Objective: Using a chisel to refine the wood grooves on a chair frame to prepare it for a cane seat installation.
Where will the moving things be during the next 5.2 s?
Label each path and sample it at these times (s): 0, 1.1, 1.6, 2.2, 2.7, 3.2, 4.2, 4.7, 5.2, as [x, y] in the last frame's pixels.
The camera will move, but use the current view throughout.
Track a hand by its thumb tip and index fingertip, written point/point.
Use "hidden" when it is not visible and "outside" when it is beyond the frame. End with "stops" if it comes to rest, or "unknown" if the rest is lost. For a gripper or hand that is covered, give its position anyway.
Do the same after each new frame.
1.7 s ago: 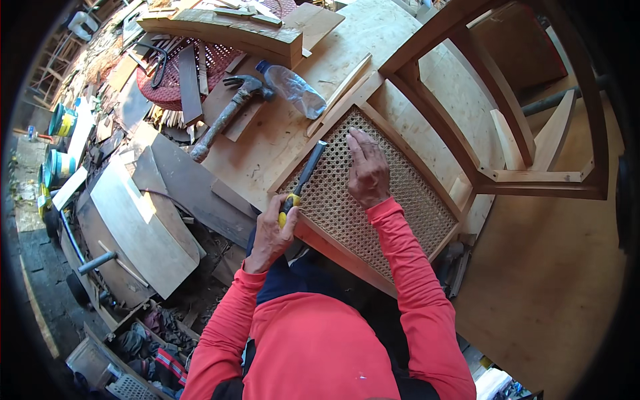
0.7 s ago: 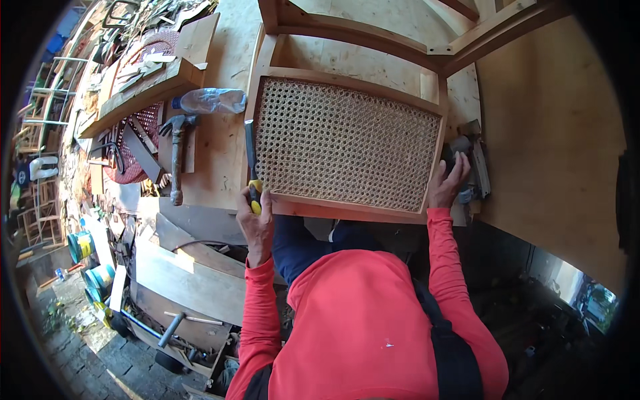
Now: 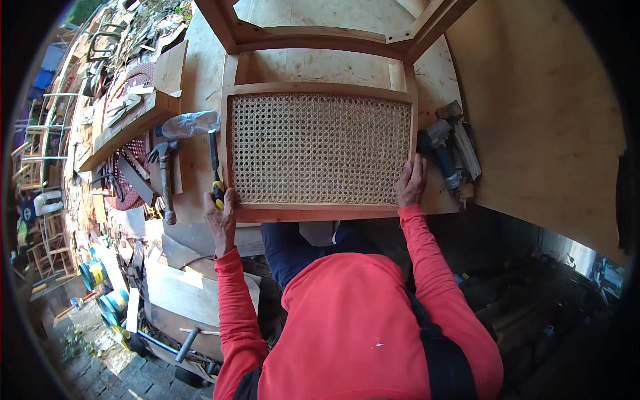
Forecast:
chisel with yellow and black handle: [216, 175] [222, 174] [217, 177] [205, 173] [234, 161] [354, 194] [360, 192] [359, 191] [362, 187]
wooden chair frame with woven cane panel: [320, 122] [317, 115] [320, 121] [307, 116] [323, 122] [322, 123] [316, 117] [310, 114] [312, 113]
left hand: [229, 188]/[222, 197] [236, 191]/[228, 194] [233, 191]/[227, 195] [218, 187]/[218, 190] [244, 185]/[237, 186] [335, 202]/[337, 191] [339, 191]/[351, 186] [338, 191]/[349, 185] [337, 185]/[353, 179]
right hand: [407, 162]/[416, 154] [409, 159]/[419, 149] [413, 155]/[411, 162] [409, 202]/[408, 195] [355, 204]/[349, 211] [343, 203]/[341, 210] [335, 191]/[347, 200] [327, 188]/[339, 196] [332, 188]/[340, 197]

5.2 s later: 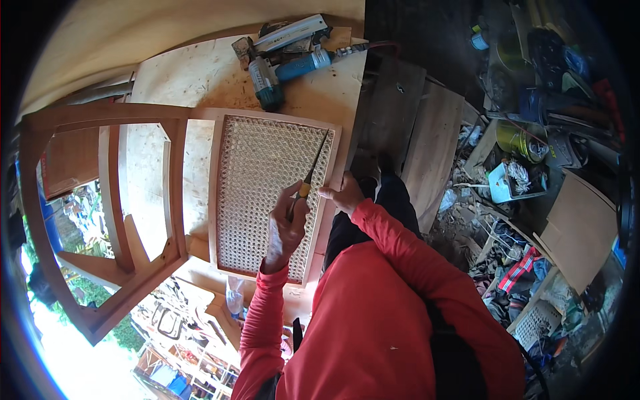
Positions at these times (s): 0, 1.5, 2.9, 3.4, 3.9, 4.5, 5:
chisel with yellow and black handle: [309, 177] [310, 177] [319, 177] [304, 172] [318, 176] [325, 174] [299, 173]
left hand: [299, 205]/[300, 185] [299, 200]/[300, 182] [310, 197]/[310, 183] [304, 206]/[297, 188] [315, 203]/[309, 183] [327, 202]/[318, 184] [288, 199]/[282, 184]

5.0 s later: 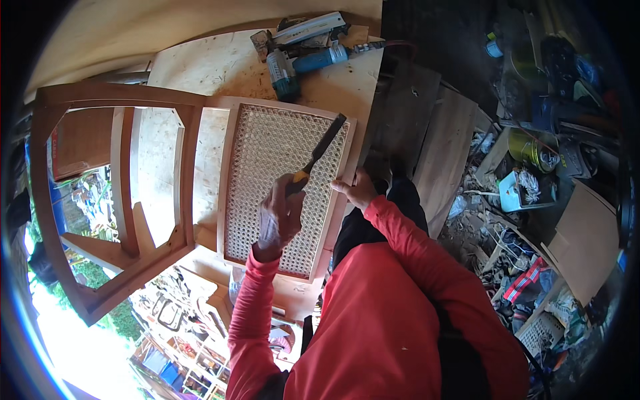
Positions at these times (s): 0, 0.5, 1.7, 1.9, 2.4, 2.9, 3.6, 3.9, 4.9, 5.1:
chisel with yellow and black handle: [310, 165] [293, 129] [295, 124] [297, 123] [298, 124] [289, 131] [295, 130] stops
left hand: [297, 191]/[293, 175] [276, 138]/[279, 124] [273, 129]/[280, 113] [271, 127]/[279, 111] [275, 130]/[282, 114] [271, 137]/[276, 122] [277, 135]/[281, 120] stops

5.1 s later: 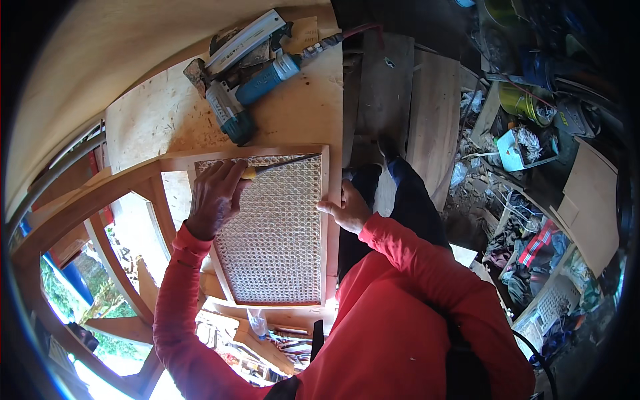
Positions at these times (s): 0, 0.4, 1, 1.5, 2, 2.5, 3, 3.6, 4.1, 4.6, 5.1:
chisel with yellow and black handle: [262, 169] [263, 170] [262, 174] [261, 173] [260, 164] [280, 215] [308, 207] stops
left hand: [243, 180]/[244, 163] [245, 184]/[243, 172] [247, 185]/[244, 173] [243, 185]/[243, 169] [243, 174]/[244, 158] [274, 238]/[275, 232] [304, 231]/[309, 221] [305, 230]/[308, 218] [305, 231]/[309, 219] [305, 232]/[308, 219] [313, 231]/[309, 219]

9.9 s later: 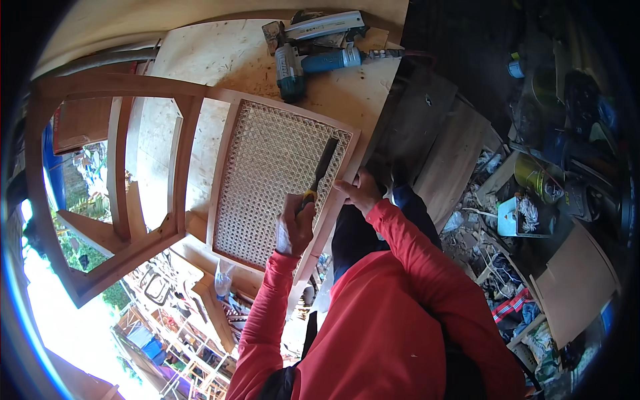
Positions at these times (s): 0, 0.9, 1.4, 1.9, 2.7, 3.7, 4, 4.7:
chisel with yellow and black handle: [316, 182] [316, 179] [324, 177] [328, 176] [317, 193] [306, 193] [295, 194] [292, 211]
left hand: [311, 204]/[308, 199] [309, 203]/[306, 199] [321, 199]/[314, 195] [327, 196]/[323, 196] [321, 215]/[315, 210] [312, 213]/[313, 211] [303, 211]/[306, 211] [308, 223]/[304, 223]
right hand: [334, 182]/[344, 172] [335, 181]/[345, 171] [354, 168]/[364, 158] [368, 120]/[367, 114] [351, 123]/[348, 112] [326, 132]/[301, 113] [326, 131]/[300, 114] [274, 142]/[248, 125]

